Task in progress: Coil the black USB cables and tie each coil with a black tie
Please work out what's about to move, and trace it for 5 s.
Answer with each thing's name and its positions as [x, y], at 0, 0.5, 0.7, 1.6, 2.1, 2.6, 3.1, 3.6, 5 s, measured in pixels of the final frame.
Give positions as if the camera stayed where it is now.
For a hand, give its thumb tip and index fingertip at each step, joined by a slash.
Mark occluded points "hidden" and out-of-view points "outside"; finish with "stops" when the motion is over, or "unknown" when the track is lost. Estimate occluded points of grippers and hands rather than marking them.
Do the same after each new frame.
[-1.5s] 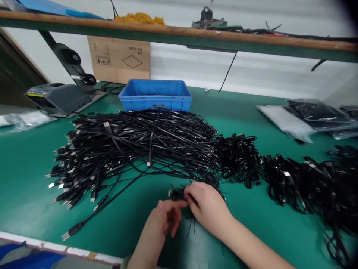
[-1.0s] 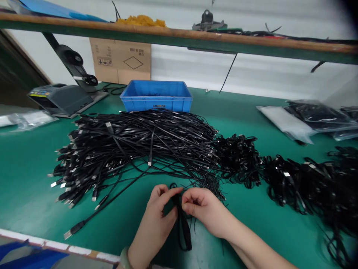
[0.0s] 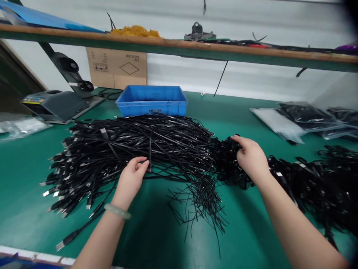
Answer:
black USB cable: [150, 146] [159, 156] [160, 152] [101, 176] [168, 228] [173, 213] [155, 203] [157, 195] [167, 200]
left hand: [149, 162]/[147, 160] [161, 159]/[160, 158] [164, 160]/[167, 159] unknown
right hand: [240, 150]/[228, 140] [179, 170]/[164, 165] [177, 170]/[159, 159] [182, 179]/[177, 184] [182, 205]/[173, 212] [182, 214]/[182, 202] [176, 200]/[178, 200] [171, 201]/[173, 189] [179, 204]/[175, 210]

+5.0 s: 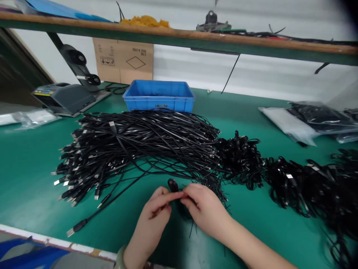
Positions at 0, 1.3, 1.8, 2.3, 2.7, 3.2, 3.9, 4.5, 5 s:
black USB cable: hidden [176, 155] [200, 193] [182, 146] [190, 191] [192, 203] [168, 196] [183, 196] [186, 196]
black twist tie: hidden hidden hidden hidden hidden hidden [191, 196] [180, 200] [180, 201]
left hand: [174, 206]/[182, 202] [181, 195]/[184, 194] [177, 189]/[183, 188] [157, 187]/[164, 191] [187, 214]/[192, 221] [183, 193]/[184, 204] [174, 196]/[173, 207] [182, 201]/[184, 207] [180, 196]/[179, 209]
right hand: [186, 199]/[183, 205] [177, 156]/[178, 154] [242, 193]/[225, 192] [255, 167]/[245, 163] [204, 194]/[197, 187] [203, 206]/[199, 195] [195, 197]/[194, 200] [180, 204]/[178, 192] [183, 203]/[177, 200]

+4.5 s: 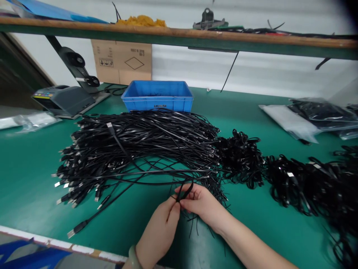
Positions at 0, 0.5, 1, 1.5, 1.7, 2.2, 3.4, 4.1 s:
black USB cable: [181, 196] [185, 196] [176, 215] [186, 209] [178, 199] [274, 144] hidden hidden
black USB cable: hidden hidden hidden hidden hidden hidden [194, 155] [189, 203]
left hand: [181, 201]/[182, 207] [178, 196]/[178, 210] [170, 196]/[176, 201] [179, 203]/[183, 195] [176, 200]/[181, 213] [177, 208]/[183, 211] [158, 172]/[158, 178] [178, 209]/[185, 210]
right hand: [178, 204]/[176, 192] [181, 203]/[176, 201] [184, 200]/[179, 206] [186, 200]/[186, 205] [185, 197]/[182, 202] [266, 149]/[264, 143] [250, 141]/[241, 142] [200, 213]/[197, 215]

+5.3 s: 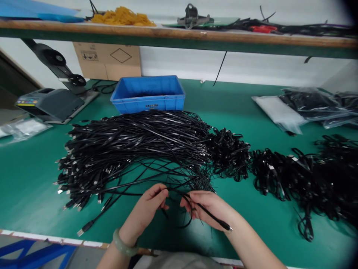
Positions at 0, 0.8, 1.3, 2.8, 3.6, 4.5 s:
black USB cable: [180, 205] [180, 198] [185, 196] [185, 201] [165, 190] [181, 200]
black twist tie: hidden hidden hidden hidden [176, 190] [177, 203]
left hand: [170, 190]/[168, 196] [172, 189]/[173, 197] [188, 198]/[189, 200] [189, 207]/[188, 218] [169, 191]/[168, 197] [178, 197]/[177, 213]
right hand: [189, 193]/[182, 204] [187, 196]/[185, 192] [185, 183]/[184, 183] [186, 189]/[186, 186] [177, 188]/[180, 177] [179, 207]/[173, 197]

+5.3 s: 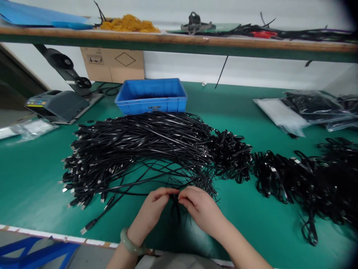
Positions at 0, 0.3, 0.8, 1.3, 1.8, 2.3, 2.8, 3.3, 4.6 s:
black USB cable: [177, 205] [179, 197] [182, 192] [229, 155] hidden hidden hidden hidden hidden
black USB cable: hidden hidden hidden hidden [180, 170] [190, 178] [169, 196] [181, 210] [159, 193]
left hand: [171, 196]/[179, 195] [174, 212]/[184, 216] [180, 198]/[179, 203] [181, 191]/[183, 190] [163, 174]/[165, 174] [151, 191]/[149, 202] [165, 185]/[167, 185] [174, 201]/[170, 213] [162, 191]/[163, 199]
right hand: [182, 199]/[177, 204] [185, 197]/[179, 200] [185, 194]/[185, 198] [218, 162]/[222, 151] [216, 161]/[206, 155] [229, 166]/[226, 163] [188, 205]/[179, 203] [187, 207]/[182, 213] [181, 193]/[181, 185]

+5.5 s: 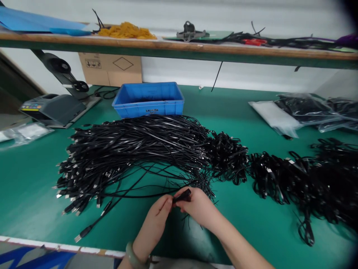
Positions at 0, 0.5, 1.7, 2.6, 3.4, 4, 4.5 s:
black USB cable: [181, 198] [175, 215] [222, 147] hidden hidden hidden hidden
black USB cable: hidden hidden [161, 191] hidden [175, 206] [163, 199] [155, 196]
left hand: [175, 198]/[175, 207] [164, 195]/[159, 185] [164, 193]/[164, 188] unknown
right hand: [178, 203]/[173, 201] [180, 202]/[175, 206] [226, 153]/[226, 154] unknown

